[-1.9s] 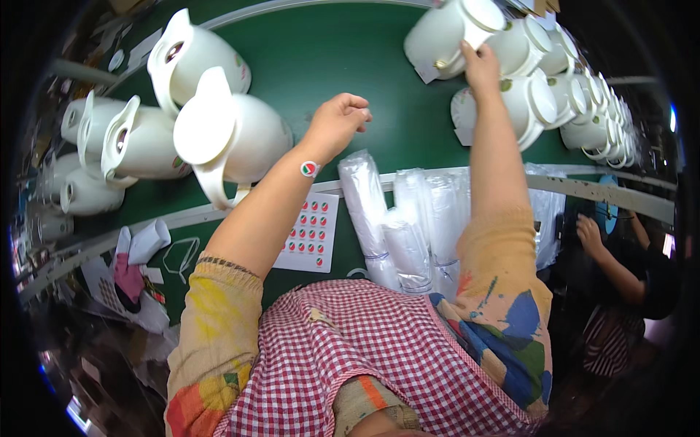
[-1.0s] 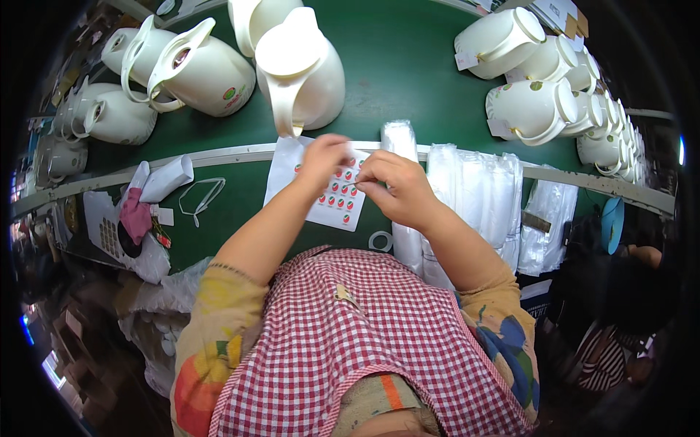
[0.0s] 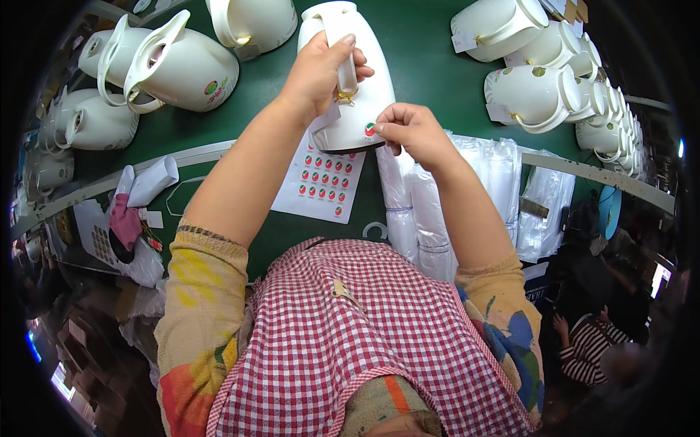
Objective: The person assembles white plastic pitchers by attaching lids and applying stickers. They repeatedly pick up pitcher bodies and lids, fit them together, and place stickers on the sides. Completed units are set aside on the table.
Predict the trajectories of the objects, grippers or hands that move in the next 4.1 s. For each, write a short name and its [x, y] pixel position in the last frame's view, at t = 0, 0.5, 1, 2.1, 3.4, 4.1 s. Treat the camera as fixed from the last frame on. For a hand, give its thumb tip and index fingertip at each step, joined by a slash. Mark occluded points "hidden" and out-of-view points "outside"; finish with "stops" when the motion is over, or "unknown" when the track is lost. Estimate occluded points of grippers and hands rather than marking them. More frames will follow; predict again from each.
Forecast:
white plastic pitcher: [350, 82] [345, 81] [345, 78] [480, 65] hidden hidden
round red and green sticker: [371, 129] [361, 118] [359, 114] hidden hidden hidden
left hand: [352, 38]/[355, 43] [363, 38]/[363, 43] [365, 38]/[365, 43] [478, 124]/[473, 110] [241, 338]/[225, 337] [233, 319]/[229, 318]
right hand: [377, 129]/[376, 131] [366, 116]/[371, 117] [365, 113]/[367, 113] [443, 178]/[446, 160] [213, 325]/[201, 319] [257, 313]/[247, 309]

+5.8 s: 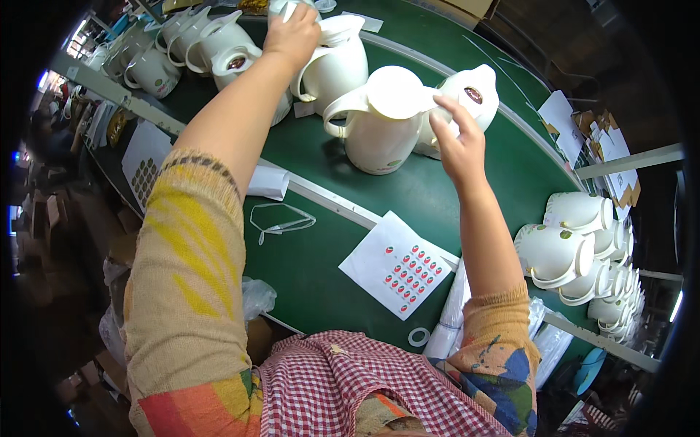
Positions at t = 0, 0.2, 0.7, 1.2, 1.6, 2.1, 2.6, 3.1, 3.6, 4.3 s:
round white lid: hidden hidden [483, 75] [490, 96] stops
round white lid: hidden hidden hidden hidden hidden hidden [229, 350] [200, 354] [223, 88] [251, 49]
round white lid: hidden hidden hidden hidden hidden hidden hidden [192, 314] [234, 44] [218, 14]
round white lid: hidden hidden hidden hidden hidden [248, 305] [217, 326] [299, 351] [309, 35] outside
left hand: [320, 21]/[306, 17] [363, 53]/[361, 30] [218, 236]/[201, 203] [227, 348]/[217, 337] [247, 325]/[231, 313] [241, 323]/[235, 313] [221, 331]/[226, 321] [188, 329]/[190, 303] [233, 64]/[224, 39] [183, 8]/[198, 11]
right hand: [429, 119]/[435, 101] [445, 157]/[450, 122] [481, 81]/[504, 55] [301, 182]/[291, 164] [220, 311]/[210, 297] [236, 311]/[241, 297] [226, 335]/[221, 317] [310, 371]/[294, 338] [307, 62]/[322, 20] [306, 5]/outside

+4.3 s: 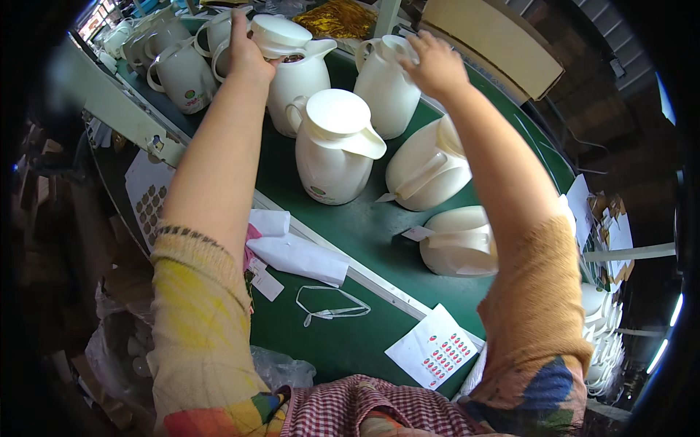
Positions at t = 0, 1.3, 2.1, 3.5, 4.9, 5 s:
white plastic pitcher: [459, 241] [476, 263] [472, 263] [473, 266] [468, 263] [468, 263]
round white lid: hidden [523, 273] [510, 270] stops
left hand: [238, 10]/[250, 20] [465, 278]/[469, 242] [464, 275]/[469, 240] [462, 275]/[466, 246] [533, 262]/[529, 255] [534, 263]/[529, 255]
right hand: [396, 61]/[403, 39] [502, 281]/[522, 225] [494, 267]/[512, 213] [485, 262]/[503, 222] [555, 218]/[567, 203] [569, 213]/[574, 201]

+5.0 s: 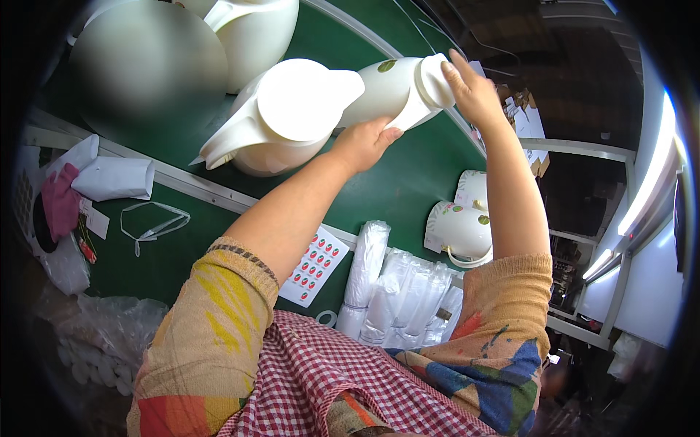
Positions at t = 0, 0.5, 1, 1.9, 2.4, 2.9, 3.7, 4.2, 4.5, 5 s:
white plastic pitcher: [392, 93] [389, 94] [391, 95] [398, 108] [381, 100] stops
white plastic pitcher: [254, 38] [254, 38] [254, 38] [254, 38] [271, 36] [260, 38] [258, 39] [252, 41] [249, 43] [255, 50]
round white lid: outside outside outside outside outside outside outside outside outside [311, 1]
left hand: [398, 129]/[395, 123] [398, 129]/[392, 128] [400, 129]/[392, 131] [379, 178]/[378, 157] [242, 36]/[235, 16] [250, 37]/[242, 14] [256, 39]/[246, 15] [260, 42]/[249, 16] [261, 43]/[251, 17] [250, 41]/[260, 16]
right hand: [444, 63]/[456, 58] [427, 87]/[445, 60] [428, 94]/[439, 58] [414, 57]/[437, 44] [272, 6]/outside [294, 24]/outside [279, 22]/outside [281, 12]/outside [291, 18]/outside [330, 25]/outside

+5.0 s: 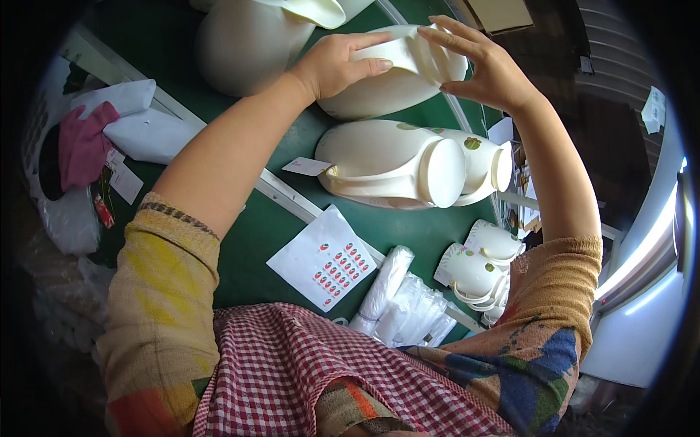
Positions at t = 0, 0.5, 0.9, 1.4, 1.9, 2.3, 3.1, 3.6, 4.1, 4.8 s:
white plastic pitcher: [381, 74] [384, 76] [389, 80] [380, 76] [374, 80] [342, 113] stops
white plastic pitcher: [252, 46] [252, 46] [252, 46] [252, 46] [252, 46] [254, 34] [256, 68] [259, 71] [272, 72] [280, 78]
round white lid: [444, 55] [439, 54] [442, 59] [424, 45] [433, 51] hidden hidden hidden hidden hidden
round white lid: outside outside outside outside outside outside [293, 16] [304, 23] [323, 24] [331, 38]
left hand: [384, 67]/[389, 39] [385, 66]/[387, 39] [388, 67]/[387, 42] [378, 98]/[368, 58] [384, 113]/[382, 85] outside [248, 43]/[266, 8] [258, 56]/[267, 18] [274, 56]/[280, 19] [273, 72]/[277, 27]
right hand: [447, 81]/[416, 34] [423, 58]/[450, 25] [447, 49]/[461, 26] [402, 66]/[424, 28] [398, 44]/[424, 31] outside [342, 65]/outside [341, 74]/outside [364, 8]/outside [340, 71]/[359, 9]

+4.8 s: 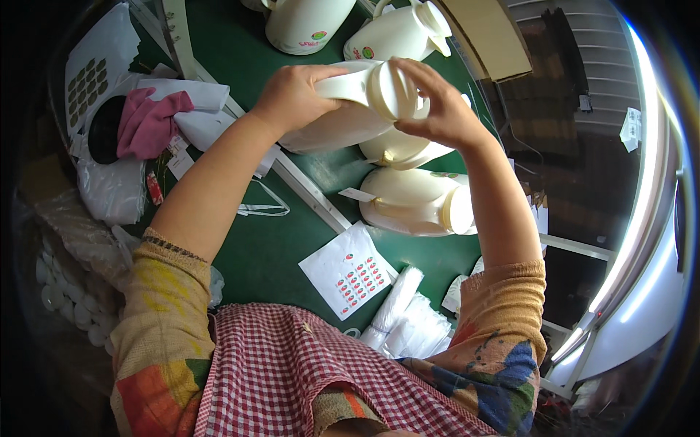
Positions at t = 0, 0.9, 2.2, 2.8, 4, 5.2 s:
white plastic pitcher: [341, 109] [333, 114] [416, 225] stops
round red and green sticker: hidden hidden hidden [342, 293] [311, 306] [293, 303]
round white lid: [395, 90] [375, 73] hidden hidden hidden hidden
left hand: [338, 104]/[344, 71] [342, 129]/[336, 90] [323, 281]/[319, 267] [333, 286]/[331, 274] [338, 289]/[341, 280] [335, 300]/[348, 284]
right hand: [389, 111]/[402, 67] [349, 84]/[365, 53] [337, 300]/[347, 287] [343, 300]/[348, 296] [326, 316]/[330, 313] [364, 307]/[362, 297]

